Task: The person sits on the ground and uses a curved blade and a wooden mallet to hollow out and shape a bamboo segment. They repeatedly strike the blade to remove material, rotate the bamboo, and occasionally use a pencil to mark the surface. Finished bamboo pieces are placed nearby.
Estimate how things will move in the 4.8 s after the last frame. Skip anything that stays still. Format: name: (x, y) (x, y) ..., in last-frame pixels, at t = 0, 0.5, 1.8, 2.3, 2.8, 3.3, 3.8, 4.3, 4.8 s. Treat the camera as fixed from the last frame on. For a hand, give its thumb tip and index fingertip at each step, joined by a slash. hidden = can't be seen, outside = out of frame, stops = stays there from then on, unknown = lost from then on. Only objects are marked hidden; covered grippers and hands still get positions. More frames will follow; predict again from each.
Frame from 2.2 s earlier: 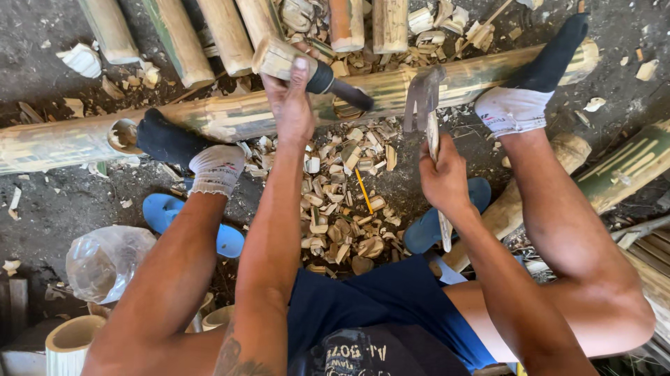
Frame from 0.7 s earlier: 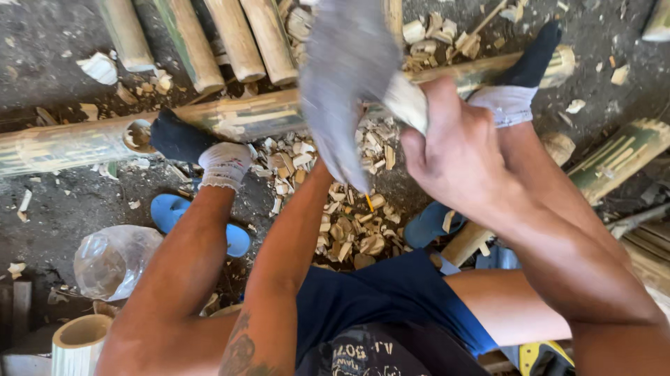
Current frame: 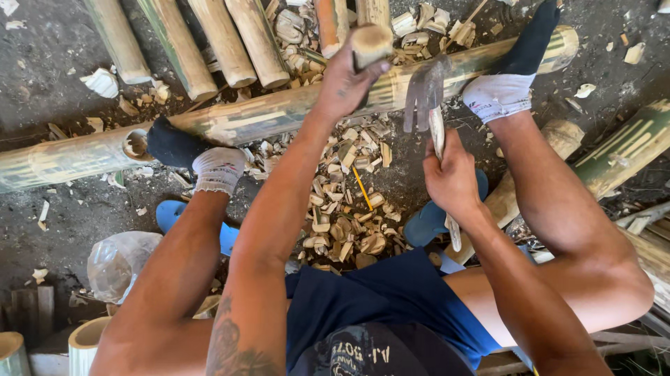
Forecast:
claw hammer with wooden handle: (434, 120) (437, 109) (419, 119) (396, 136) (385, 149) (405, 98) (345, 81) (348, 90) (368, 113)
curved gouge chisel with wooden handle: (366, 57) (365, 73) (314, 93) (323, 95) (341, 114) (318, 77) (309, 84) (330, 108) (347, 126)
left hand: (390, 66)/(382, 35) (386, 78)/(375, 48) (324, 82)/(322, 77) (360, 124)/(357, 102) (333, 96)/(345, 85) (345, 73)/(326, 60) (345, 85)/(328, 64) (359, 109)/(348, 87) (371, 128)/(356, 101)
right hand: (435, 153)/(434, 146) (440, 143)/(439, 137) (434, 150)/(439, 137) (411, 159)/(419, 143) (402, 165)/(407, 152) (408, 123)/(414, 104) (378, 106)/(380, 80) (391, 122)/(392, 93) (402, 150)/(403, 131)

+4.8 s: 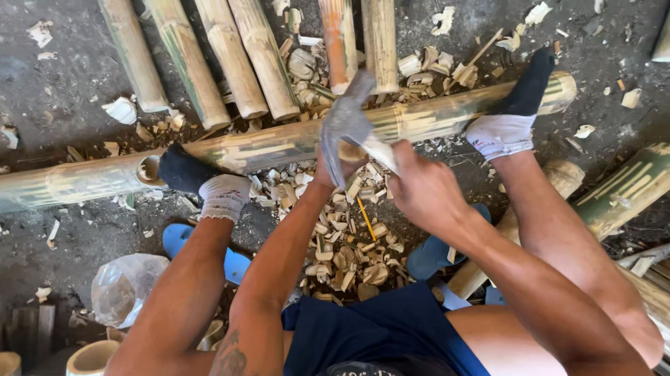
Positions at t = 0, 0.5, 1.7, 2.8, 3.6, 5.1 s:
claw hammer with wooden handle: (372, 144) (412, 151) (382, 164) (393, 183) (433, 169) (422, 217)
curved gouge chisel with wooden handle: (351, 153) (353, 96) (349, 139) (347, 144) (339, 144) (363, 172)
left hand: (374, 155)/(360, 128) (373, 94)/(360, 75) (374, 146)/(369, 130) (368, 138)/(363, 129) (362, 145)/(357, 133) (365, 207)/(397, 185)
right hand: (405, 181)/(406, 163) (419, 180)/(426, 169) (392, 181)/(405, 172) (395, 195)/(404, 188) (420, 181)/(430, 174) (419, 226)/(425, 214)

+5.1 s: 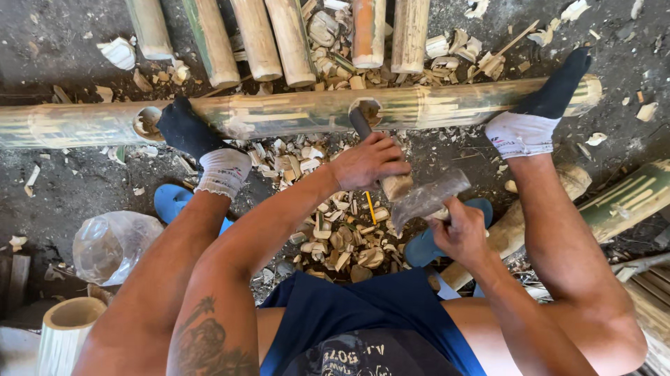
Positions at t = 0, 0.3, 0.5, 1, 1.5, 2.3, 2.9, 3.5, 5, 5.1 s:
claw hammer with wooden handle: (435, 207) (435, 206) (439, 212) (398, 164) (404, 145) (396, 189) (390, 159) (413, 150) (420, 220) (417, 206)
curved gouge chisel with wooden handle: (379, 155) (382, 145) (380, 141) (368, 125) (369, 111) (366, 137) (369, 129) (374, 126) (392, 159) (393, 149)
left hand: (375, 191)/(413, 171) (390, 182)/(413, 157) (393, 172)/(409, 146) (391, 164)/(394, 131) (385, 161)/(404, 129) (369, 173)/(389, 147) (373, 162)/(385, 128) (408, 159)/(409, 133) (380, 178)/(407, 175) (379, 182)/(405, 177)
right hand: (430, 215)/(439, 204) (424, 219)/(442, 208) (429, 222)/(435, 212) (399, 179)/(410, 172) (401, 169)/(406, 161) (395, 204)/(412, 206) (385, 175)/(398, 169) (414, 167)/(419, 166) (408, 231)/(434, 223) (411, 220)/(439, 217)

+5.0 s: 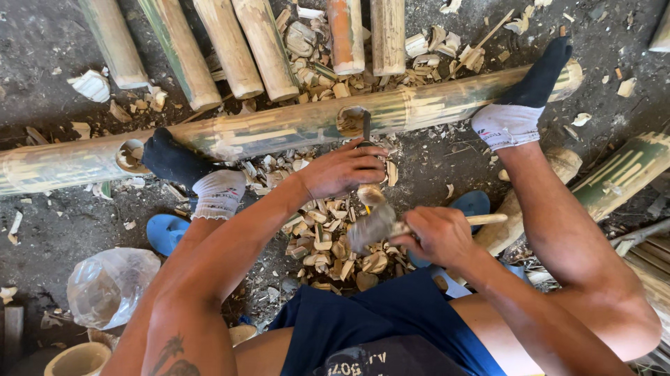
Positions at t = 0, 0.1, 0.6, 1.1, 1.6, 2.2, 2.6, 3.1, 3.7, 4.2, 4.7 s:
claw hammer with wooden handle: (400, 227) (396, 213) (406, 266) (396, 189) (400, 217) (429, 260) (407, 231) (425, 205) (431, 208) (419, 166) (492, 232)
curved gouge chisel with wooden handle: (368, 167) (368, 157) (369, 164) (365, 141) (371, 154) (373, 150) (370, 140) (370, 171) (381, 141) (374, 136) (371, 137)
left hand: (359, 187)/(384, 182) (359, 191)/(383, 184) (365, 182)/(386, 167) (361, 152)/(382, 140) (368, 175)/(389, 167) (371, 170)/(388, 152) (361, 161)/(378, 138) (380, 198)/(402, 183) (393, 167)/(415, 151) (396, 162)/(413, 137) (380, 164)/(391, 136)
right hand: (390, 239)/(414, 227) (392, 227)/(419, 221) (387, 243)/(405, 233) (394, 190)/(410, 180) (400, 231)/(422, 224) (404, 233)/(415, 223) (393, 197)/(407, 194) (417, 216)/(422, 206) (421, 207)/(422, 207) (416, 181)/(419, 185) (436, 221)/(430, 202)

